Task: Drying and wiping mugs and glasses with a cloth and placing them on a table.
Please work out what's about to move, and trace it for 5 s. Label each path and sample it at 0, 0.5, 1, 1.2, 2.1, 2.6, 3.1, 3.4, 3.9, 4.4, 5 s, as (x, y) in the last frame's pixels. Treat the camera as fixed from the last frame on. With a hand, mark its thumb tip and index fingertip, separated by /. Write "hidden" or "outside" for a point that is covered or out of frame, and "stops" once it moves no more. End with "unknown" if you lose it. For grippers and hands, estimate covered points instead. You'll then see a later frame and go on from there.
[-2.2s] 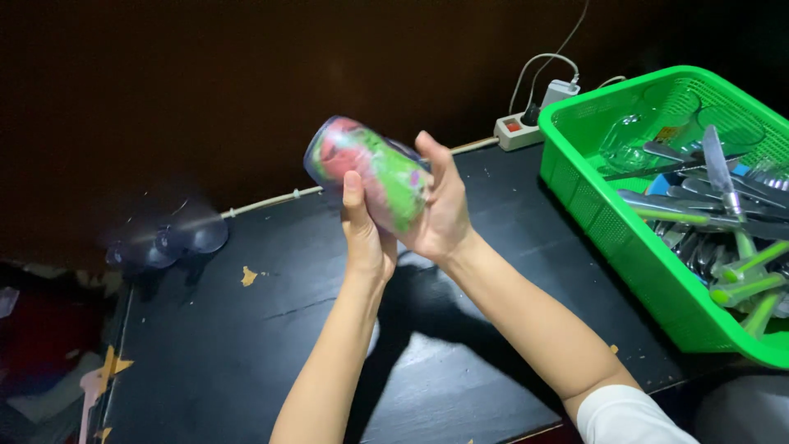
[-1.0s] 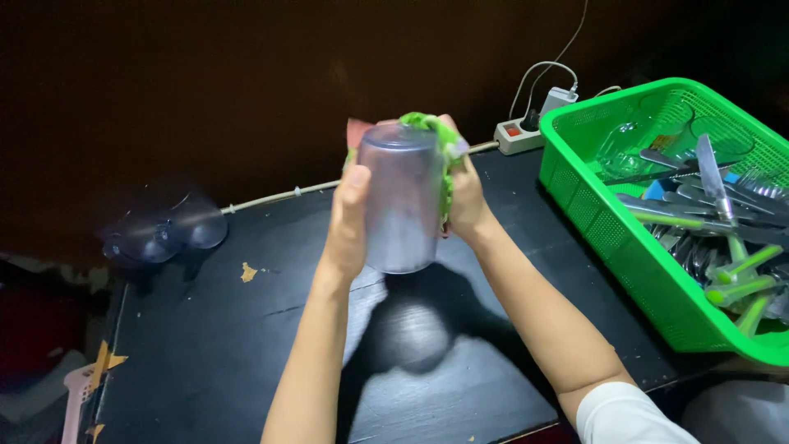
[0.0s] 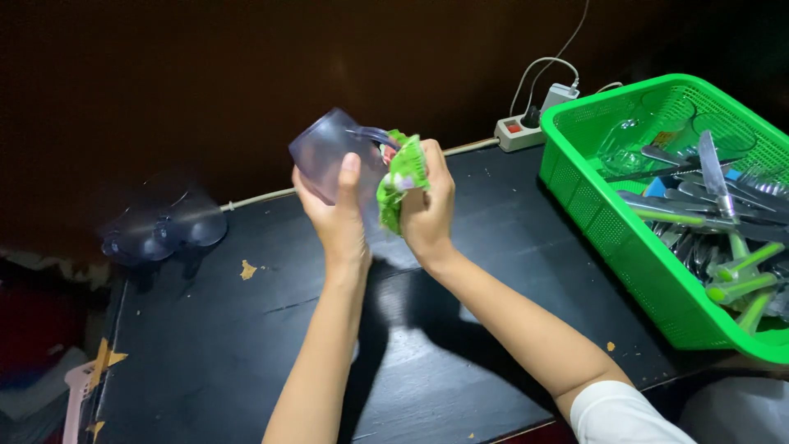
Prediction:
translucent purple mug: (339, 166) (375, 174) (393, 191) (390, 209) (393, 184) (376, 167) (398, 176) (377, 169) (393, 177) (391, 170) (362, 154)
green and red cloth: (401, 180) (440, 167) (402, 138) (393, 135) (433, 171) (445, 138) (441, 156) (439, 152) (436, 169) (422, 145) (416, 198)
left hand: (363, 163)/(319, 138) (386, 191)/(356, 140) (404, 194)/(367, 138) (416, 216)/(374, 145) (427, 226)/(327, 140) (397, 167)/(338, 139) (423, 196)/(394, 158) (344, 159)/(340, 144) (349, 169)/(358, 158) (374, 170)/(380, 148) (350, 175)/(328, 146)
right hand: (403, 164)/(398, 166) (414, 177)/(425, 151) (416, 144)/(393, 121) (393, 150)/(378, 134) (417, 141)/(399, 144) (444, 118)/(462, 79) (446, 126)/(448, 98) (450, 130)/(480, 89) (453, 142)/(454, 115) (421, 143)/(415, 105) (405, 181)/(435, 135)

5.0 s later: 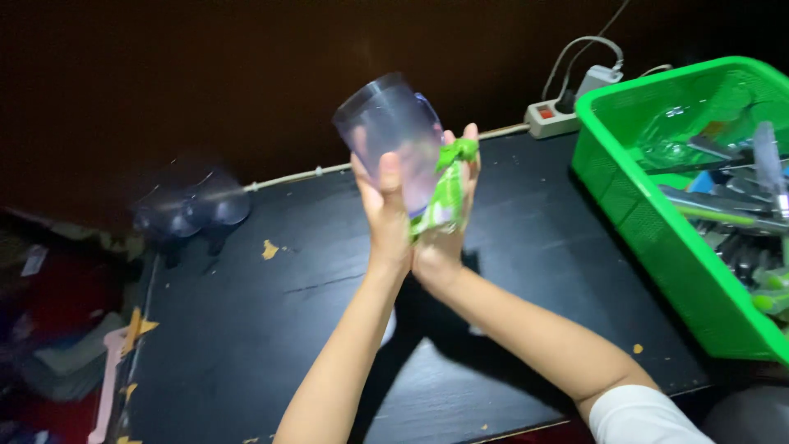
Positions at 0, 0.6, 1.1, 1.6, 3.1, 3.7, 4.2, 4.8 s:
translucent purple mug: (392, 142) (266, 274) (252, 191) (251, 177) (277, 178) stops
translucent purple mug: hidden hidden hidden hidden outside outside (476, 220) (386, 233)
green and red cloth: (446, 189) (343, 270) (246, 252) (238, 241) (544, 253) (561, 255) (561, 255) (484, 183)
left hand: (380, 162)/(359, 132) (220, 272)/(270, 229) (181, 282)/(183, 262) (204, 273)/(203, 254) (533, 305)/(532, 258) (534, 269)/(532, 236) (417, 191)/(481, 203) (334, 218)/(382, 212)
right hand: (435, 171)/(469, 124) (310, 234)/(321, 263) (241, 228)/(252, 228) (237, 217)/(249, 211) (775, 120)/outside outside (520, 273)/(495, 252) (476, 195)/(486, 179)

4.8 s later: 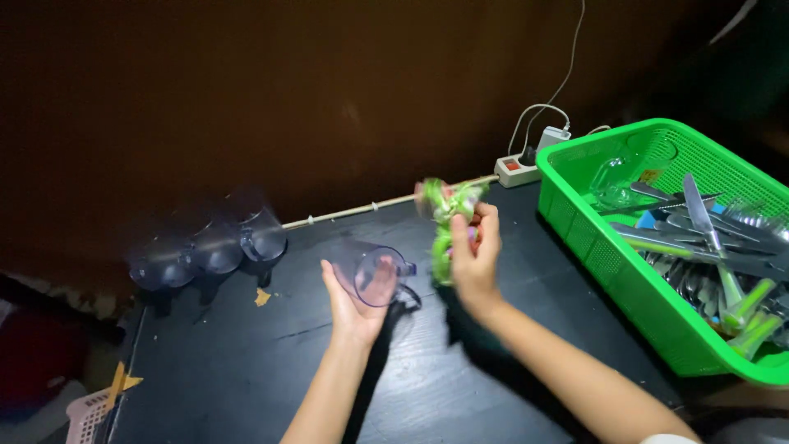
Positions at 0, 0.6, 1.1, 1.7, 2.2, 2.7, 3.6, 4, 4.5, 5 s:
translucent purple mug: (367, 270) (381, 271) (378, 269) (320, 258) (363, 272) (367, 275) (378, 274) (389, 280) (389, 281) (382, 258)
green and red cloth: (449, 222) (374, 260) (387, 273) (402, 265) (388, 256) (385, 256) (386, 256) (399, 252) (426, 291) (423, 258)
left hand: (319, 260)/(362, 252) (344, 261)/(377, 253) (342, 264)/(376, 251) (299, 255)/(318, 240) (356, 263)/(347, 242) (358, 261)/(348, 241) (363, 265)/(348, 239) (396, 272)/(375, 246) (354, 265)/(364, 240) (415, 267)/(357, 241)
right hand: (443, 233)/(451, 219) (372, 281)/(355, 262) (409, 250)/(368, 257) (403, 253)/(381, 265) (392, 273)/(389, 264) (397, 262)/(395, 243) (394, 270)/(393, 248) (415, 242)/(402, 236) (418, 252)/(400, 259) (434, 226)/(432, 237)

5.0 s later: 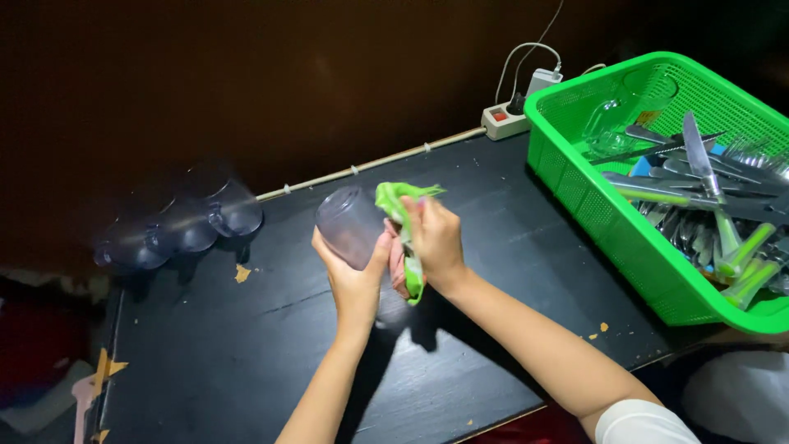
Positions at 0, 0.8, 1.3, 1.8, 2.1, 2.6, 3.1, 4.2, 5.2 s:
translucent purple mug: (357, 234) (318, 236) (331, 235) (348, 246) (368, 242) (322, 240) (343, 237) (368, 247) (358, 252)
green and red cloth: (402, 232) (356, 217) (379, 220) (378, 265) (432, 264) (421, 252) (385, 249) (351, 242) (365, 212)
left hand: (393, 242)/(330, 217) (348, 237)/(293, 233) (302, 236)/(316, 227) (328, 235)/(349, 228) (349, 236)/(367, 224) (276, 236)/(318, 223) (328, 239)/(337, 238) (351, 246)/(320, 239) (380, 248)/(321, 214)
right hand: (412, 196)/(412, 208) (366, 258)/(360, 234) (391, 244)/(383, 231) (402, 225)/(388, 230) (433, 174)/(425, 195) (424, 272)/(404, 233) (358, 291)/(350, 252) (361, 258)/(343, 229) (371, 239)/(362, 234)

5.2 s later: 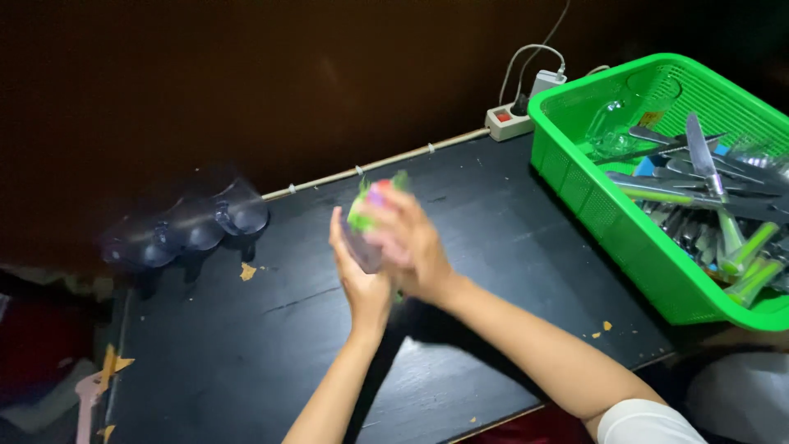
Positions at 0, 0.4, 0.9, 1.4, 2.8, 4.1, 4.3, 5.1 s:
translucent purple mug: (366, 247) (356, 248) (362, 249) (367, 253) (374, 262) (354, 231) (327, 234) (386, 226)
green and red cloth: (374, 207) (358, 212) (397, 271) (379, 214) (395, 249) (403, 214) (399, 238) (424, 171)
left hand: (388, 243)/(330, 210) (361, 244)/(314, 217) (349, 240)/(313, 216) (393, 252)/(340, 212) (381, 254)/(353, 230) (352, 247)/(310, 233) (335, 249)/(303, 240) (409, 254)/(345, 201)
right hand: (379, 234)/(371, 229) (368, 247)/(353, 231) (382, 228)/(383, 241) (394, 231)/(382, 214) (402, 214)/(397, 235) (420, 240)/(400, 222) (398, 256)/(396, 256) (440, 179)/(457, 157)

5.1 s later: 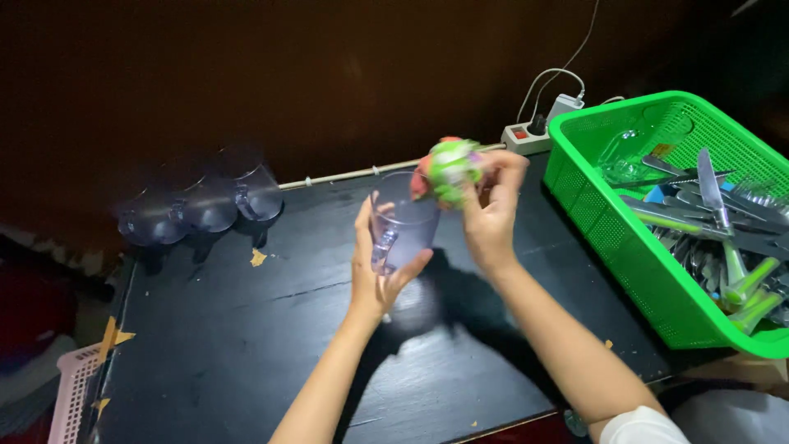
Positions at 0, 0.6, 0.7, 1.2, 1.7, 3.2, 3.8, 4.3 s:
translucent purple mug: (253, 185) (253, 185) (253, 185) (253, 185) (253, 185) (204, 222) (149, 261) (196, 260)
translucent purple mug: (404, 222) (403, 247) (407, 253) (404, 256) (291, 272) (99, 278) (83, 283) (134, 280)
green and red cloth: (448, 173) (397, 253) (398, 257) (400, 266) (394, 244) (223, 290) (177, 325) (288, 271)
left hand: (424, 251)/(366, 194) (402, 275)/(406, 224) (401, 271)/(409, 217) (411, 274)/(408, 214) (329, 286)/(287, 237) (70, 305)/(25, 288) (42, 317)/(17, 291) (79, 343)/(23, 303)
right hand: (462, 182)/(481, 162) (394, 256)/(389, 259) (398, 272)/(394, 266) (395, 258)/(398, 263) (367, 246)/(375, 242) (206, 275)/(215, 272) (145, 321)/(167, 314) (262, 270)/(275, 254)

